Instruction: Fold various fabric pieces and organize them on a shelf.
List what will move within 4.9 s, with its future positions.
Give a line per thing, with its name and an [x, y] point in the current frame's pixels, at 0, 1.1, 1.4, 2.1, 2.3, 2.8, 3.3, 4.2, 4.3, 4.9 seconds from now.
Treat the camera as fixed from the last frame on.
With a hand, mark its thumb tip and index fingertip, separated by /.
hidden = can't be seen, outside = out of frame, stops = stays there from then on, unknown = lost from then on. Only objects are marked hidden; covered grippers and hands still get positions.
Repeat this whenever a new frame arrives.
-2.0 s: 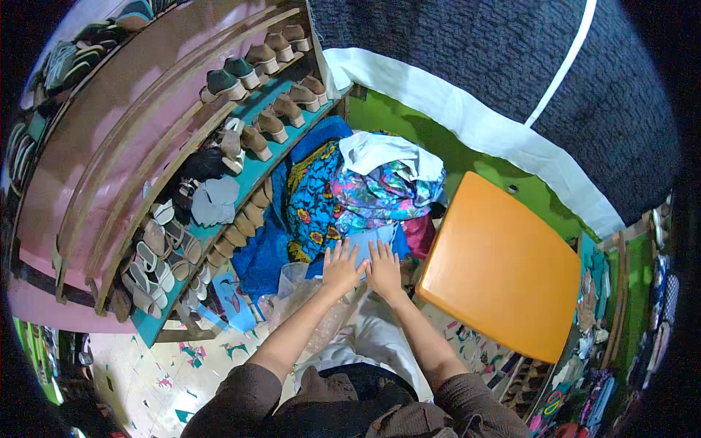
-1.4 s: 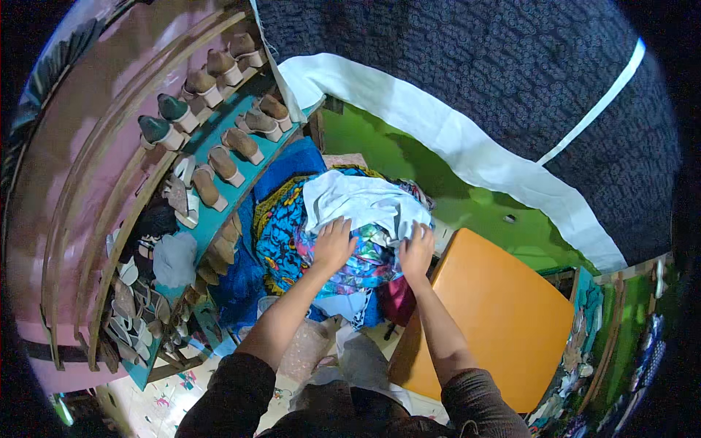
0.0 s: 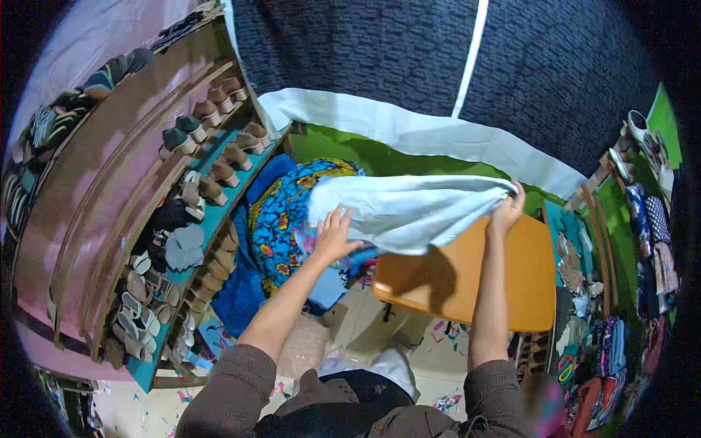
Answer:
blue and purple floral fabric with white backing: [403, 212] [471, 243] [467, 240] [476, 242] [480, 249] [498, 231] [482, 245] [485, 289] [478, 305] [483, 360]
left hand: [359, 243]/[349, 207] [476, 240]/[475, 212] [466, 218]/[460, 212] [470, 280]/[456, 271] [480, 258]/[462, 238] [492, 201]/[492, 200] [531, 301]/[527, 290] [488, 361]/[479, 358] [469, 386]/[462, 381] [482, 419]/[474, 409]
right hand: [508, 196]/[513, 180] [549, 242]/[546, 240] [503, 253]/[504, 251] [517, 270]/[516, 271] [525, 285]/[530, 287] [555, 264]/[549, 260] [527, 268]/[532, 269] [517, 335]/[494, 330] [507, 356]/[485, 352] [507, 410]/[504, 405]

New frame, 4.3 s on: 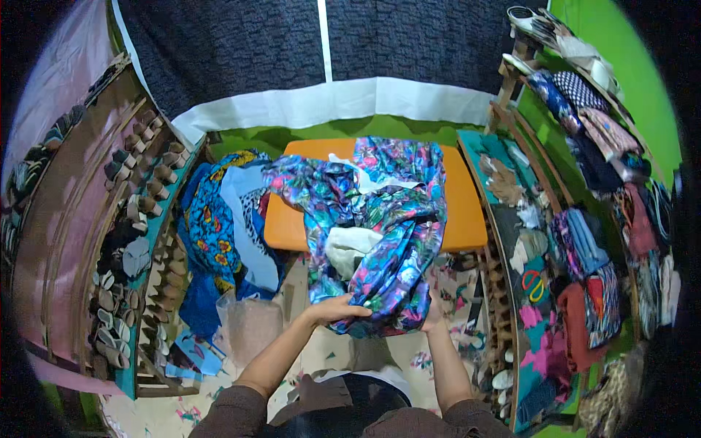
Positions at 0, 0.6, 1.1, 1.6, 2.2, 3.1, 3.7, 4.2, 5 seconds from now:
blue and purple floral fabric with white backing: [370, 228] [398, 290] [431, 356] [361, 344] [367, 321] [362, 305] [359, 320] [374, 296] [378, 176]
left hand: [373, 311]/[373, 310] [420, 356]/[413, 347] [349, 297]/[359, 294] [201, 251]/[212, 250] [227, 259]/[199, 269] [255, 263]/[254, 260] [356, 254]/[369, 256] [295, 262]/[300, 245] [322, 120]/[324, 116]
right hand: [430, 279]/[402, 279] [457, 344]/[451, 339] [528, 315]/[524, 312] [506, 292]/[514, 270] [536, 249]/[531, 233] [497, 236]/[490, 238] [369, 265]/[367, 232] [454, 241]/[437, 221] [426, 129]/[426, 119]

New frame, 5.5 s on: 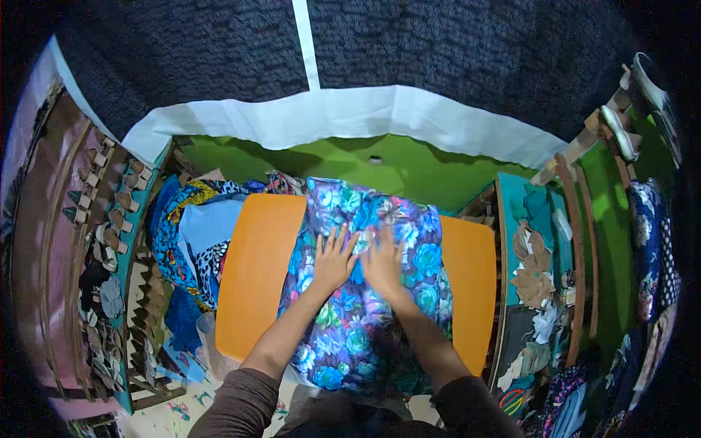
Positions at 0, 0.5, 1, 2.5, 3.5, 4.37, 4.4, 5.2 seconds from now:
blue and purple floral fabric with white backing: [367, 285] [365, 278] [374, 287] [373, 298] [378, 306] [369, 320] [369, 321] [369, 372]
left hand: [357, 251]/[354, 227] [362, 230]/[365, 209] [349, 246]/[344, 225] [322, 353]/[316, 334] [298, 369]/[269, 354] [314, 394]/[311, 387] [314, 396]/[311, 389] [280, 390]/[284, 376]
right hand: [376, 249]/[386, 227] [389, 227]/[393, 211] [421, 254]/[427, 239] [413, 354]/[423, 338] [432, 375]/[462, 376] [380, 400]/[389, 390] [381, 403]/[387, 393] [441, 400]/[440, 390]

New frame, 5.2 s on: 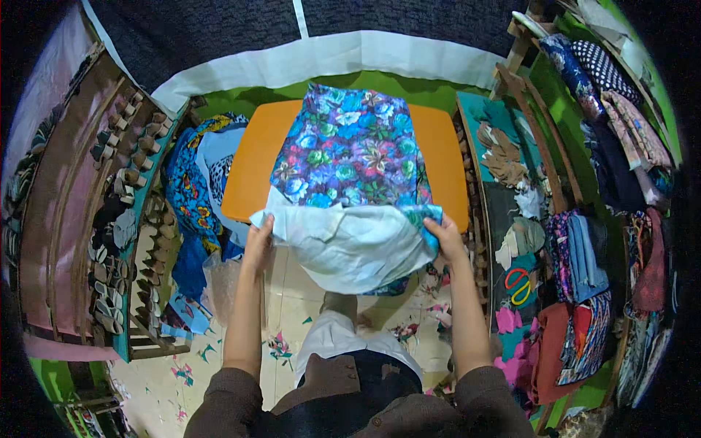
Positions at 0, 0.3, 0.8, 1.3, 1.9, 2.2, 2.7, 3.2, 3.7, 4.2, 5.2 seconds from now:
blue and purple floral fabric with white backing: [350, 192] [355, 163] [350, 151] [352, 155] [352, 155] [352, 157] [352, 170] [353, 162] [350, 157] [349, 160] [348, 163]
left hand: [272, 217]/[277, 210] [285, 146]/[289, 145] [316, 139]/[305, 142] [317, 192]/[312, 169] [313, 204]/[322, 186] [312, 202]/[321, 188] [300, 175]/[302, 178] [340, 144]/[337, 128] [337, 155]/[338, 142] [356, 162]/[357, 146] [347, 195]/[341, 174]
right hand: [425, 219]/[421, 212] [425, 149]/[423, 143] [400, 144]/[408, 134] [406, 179]/[411, 161] [392, 210]/[372, 192] [408, 207]/[380, 194] [415, 160]/[402, 161] [359, 135]/[359, 121] [410, 138]/[417, 127] [381, 162]/[383, 149] [395, 176]/[397, 159]

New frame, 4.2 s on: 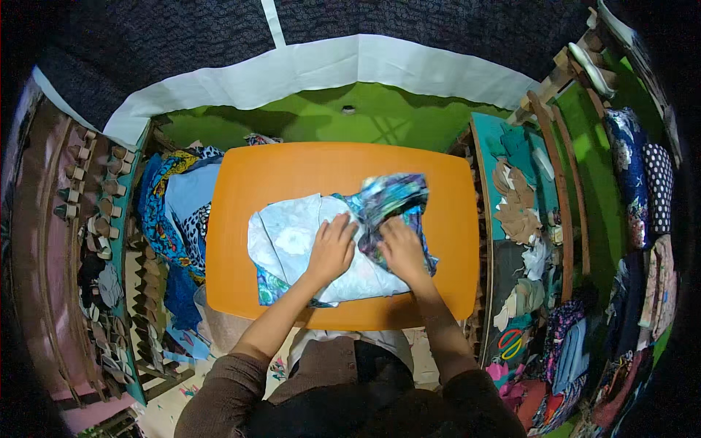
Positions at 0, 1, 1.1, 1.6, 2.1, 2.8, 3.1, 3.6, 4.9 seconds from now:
blue and purple floral fabric with white backing: [345, 243] [344, 248] [344, 248] [345, 246] [347, 241] [361, 258] stops
left hand: [354, 246]/[355, 224] [344, 288]/[336, 265] [327, 297]/[325, 274] [263, 236]/[280, 221] [257, 210]/[280, 202] [340, 218]/[340, 192] [354, 253]/[366, 231] [344, 254]/[345, 229] [349, 232]/[341, 212]
right hand: [384, 242]/[386, 223] [399, 257]/[403, 235] [394, 267]/[399, 243] [319, 309]/[304, 284] [300, 277]/[289, 258] [405, 287]/[411, 278] [391, 282]/[420, 276] [365, 288]/[359, 268] [384, 294]/[412, 274]

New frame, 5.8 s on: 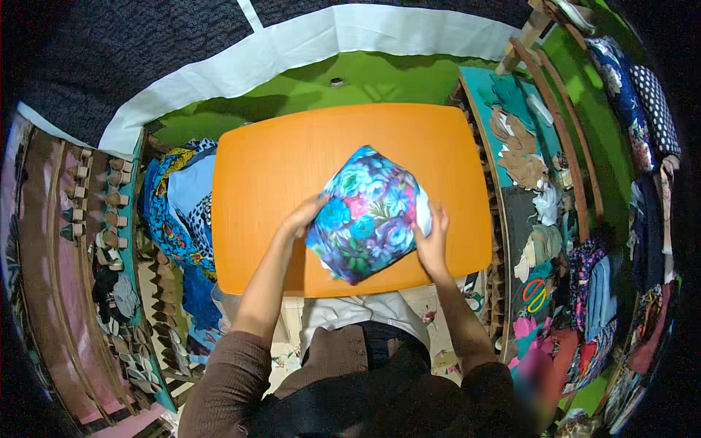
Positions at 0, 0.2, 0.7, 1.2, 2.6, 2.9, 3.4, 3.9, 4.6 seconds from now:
blue and purple floral fabric with white backing: [368, 214] [370, 217] [380, 228] [377, 225] [577, 266] [581, 270] [574, 269] [572, 263] [586, 275]
left hand: [330, 195]/[330, 199] [324, 202]/[313, 194] [339, 219]/[322, 205] [352, 216]/[337, 199] [596, 215]/[595, 236] [599, 216]/[598, 237] [586, 214]/[586, 228] [595, 206]/[587, 210] [620, 235]/[620, 219]
right hand: [411, 228]/[434, 204] [411, 230]/[437, 220] [410, 237]/[421, 220] [400, 237]/[412, 228] [610, 289]/[599, 280] [610, 291]/[600, 280] [619, 282]/[608, 267] [603, 293]/[609, 278] [625, 303]/[622, 291]

